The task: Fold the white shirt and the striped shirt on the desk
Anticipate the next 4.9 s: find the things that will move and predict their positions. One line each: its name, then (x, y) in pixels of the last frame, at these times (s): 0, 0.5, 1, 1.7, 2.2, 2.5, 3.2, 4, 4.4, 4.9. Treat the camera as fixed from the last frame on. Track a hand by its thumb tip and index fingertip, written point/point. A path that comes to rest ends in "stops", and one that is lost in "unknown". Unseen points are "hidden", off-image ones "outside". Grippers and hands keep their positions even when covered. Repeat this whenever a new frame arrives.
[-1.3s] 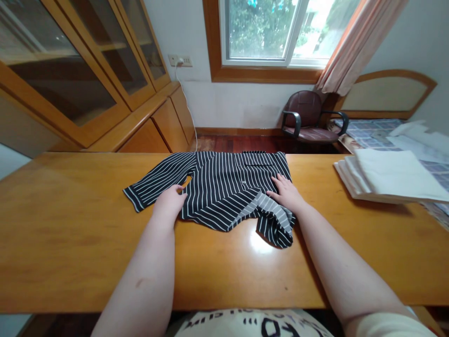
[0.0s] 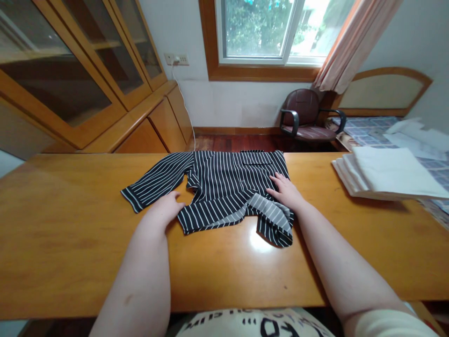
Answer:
black shirt with white stripes: (232, 185) (232, 187) (235, 201) (237, 199) (236, 199) (237, 200) (244, 204) (245, 205) (248, 204) (243, 208)
left hand: (185, 203)/(181, 193) (241, 228)/(248, 204) (237, 233)/(241, 238) (242, 238)/(251, 212) unknown
right hand: (267, 190)/(270, 177) (266, 191)/(270, 177) (268, 188)/(270, 176) (279, 180)/(280, 182) (280, 185)/(279, 185) (288, 179)/(280, 186) (335, 216)/(343, 208) (272, 250)/(265, 247) (256, 200)/(258, 184) unknown

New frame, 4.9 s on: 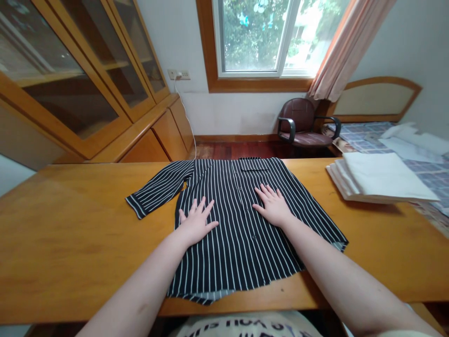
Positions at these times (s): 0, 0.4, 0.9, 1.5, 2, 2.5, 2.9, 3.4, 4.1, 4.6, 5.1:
black shirt with white stripes: (242, 213) (243, 215) (244, 217) (242, 226) (242, 229) (242, 226) (241, 228) stops
left hand: (217, 221)/(213, 201) (215, 225)/(212, 204) (238, 193)/(232, 179) (236, 206)/(231, 190) unknown

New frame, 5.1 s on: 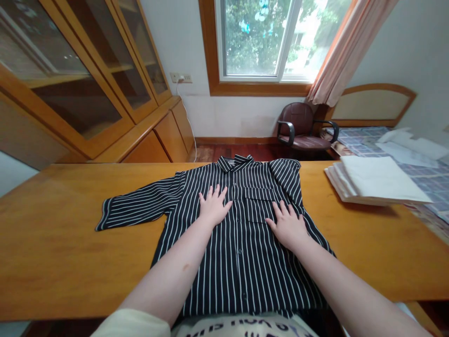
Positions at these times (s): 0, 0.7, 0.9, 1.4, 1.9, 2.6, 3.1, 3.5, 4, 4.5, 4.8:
right hand: (267, 217)/(274, 201) (299, 186)/(298, 179) (303, 180)/(310, 175) (304, 178)/(305, 171) (271, 193)/(266, 190) (274, 185)/(271, 179) (289, 178)/(289, 175) (297, 179)/(298, 179) (301, 182)/(302, 184) (283, 185)/(282, 176) (282, 187)/(283, 176)

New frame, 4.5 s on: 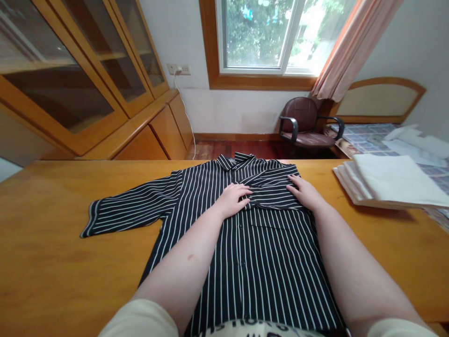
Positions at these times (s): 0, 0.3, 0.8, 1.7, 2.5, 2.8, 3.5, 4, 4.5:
left hand: (250, 200)/(254, 194) (251, 203)/(251, 194) (253, 208)/(251, 188) (251, 204)/(251, 188) (251, 204)/(251, 188) (251, 204)/(252, 188) (241, 196)/(248, 185) (205, 175)/(208, 170) unknown
right hand: (288, 186)/(287, 176) (287, 187)/(287, 176) (285, 190)/(287, 177) (286, 181)/(287, 174) (245, 167)/(247, 160) (238, 177)/(237, 167) (250, 182)/(249, 175) (231, 202)/(235, 185) (230, 203)/(235, 185)

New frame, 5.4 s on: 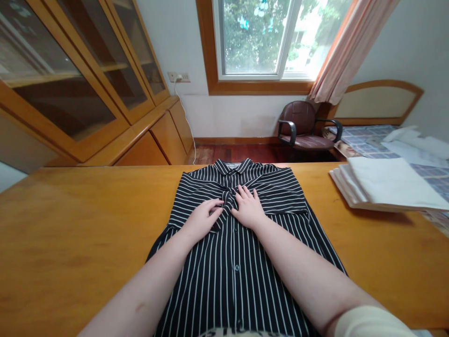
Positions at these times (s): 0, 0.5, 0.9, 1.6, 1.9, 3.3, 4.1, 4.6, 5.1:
left hand: (221, 209)/(223, 202) (177, 197)/(171, 195) (172, 196)/(174, 198) (193, 201)/(192, 190) (189, 201)/(183, 189) (197, 201)/(192, 189) unknown
right hand: (229, 208)/(233, 192) (233, 200)/(233, 188) (231, 204)/(231, 204) (241, 194)/(240, 189) (238, 196)/(237, 195) (226, 210)/(230, 191) (236, 198)/(246, 186) (233, 200)/(241, 188) (301, 181)/(303, 185)

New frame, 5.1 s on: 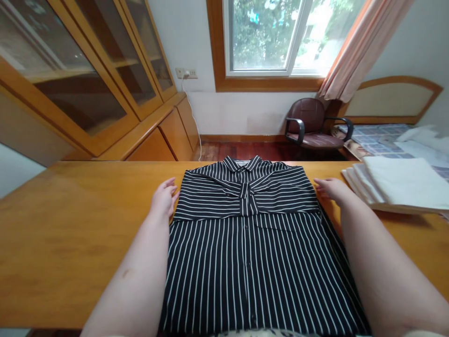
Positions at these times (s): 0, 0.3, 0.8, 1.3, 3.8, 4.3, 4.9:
black shirt with white stripes: (246, 236) (246, 236) (246, 235) (246, 236) (250, 254) (248, 241) (248, 241)
left hand: (176, 187)/(175, 177) (178, 187)/(178, 181) (189, 190)/(184, 179) (189, 189)/(184, 177) (183, 213)/(183, 207) (191, 190)/(192, 185) (185, 194)/(184, 188)
right hand: (312, 180)/(315, 183) (315, 185)/(314, 188) (309, 183)/(310, 183) (310, 190)/(311, 187) (330, 206)/(329, 207) (316, 186)/(317, 189) (320, 190)/(321, 194)

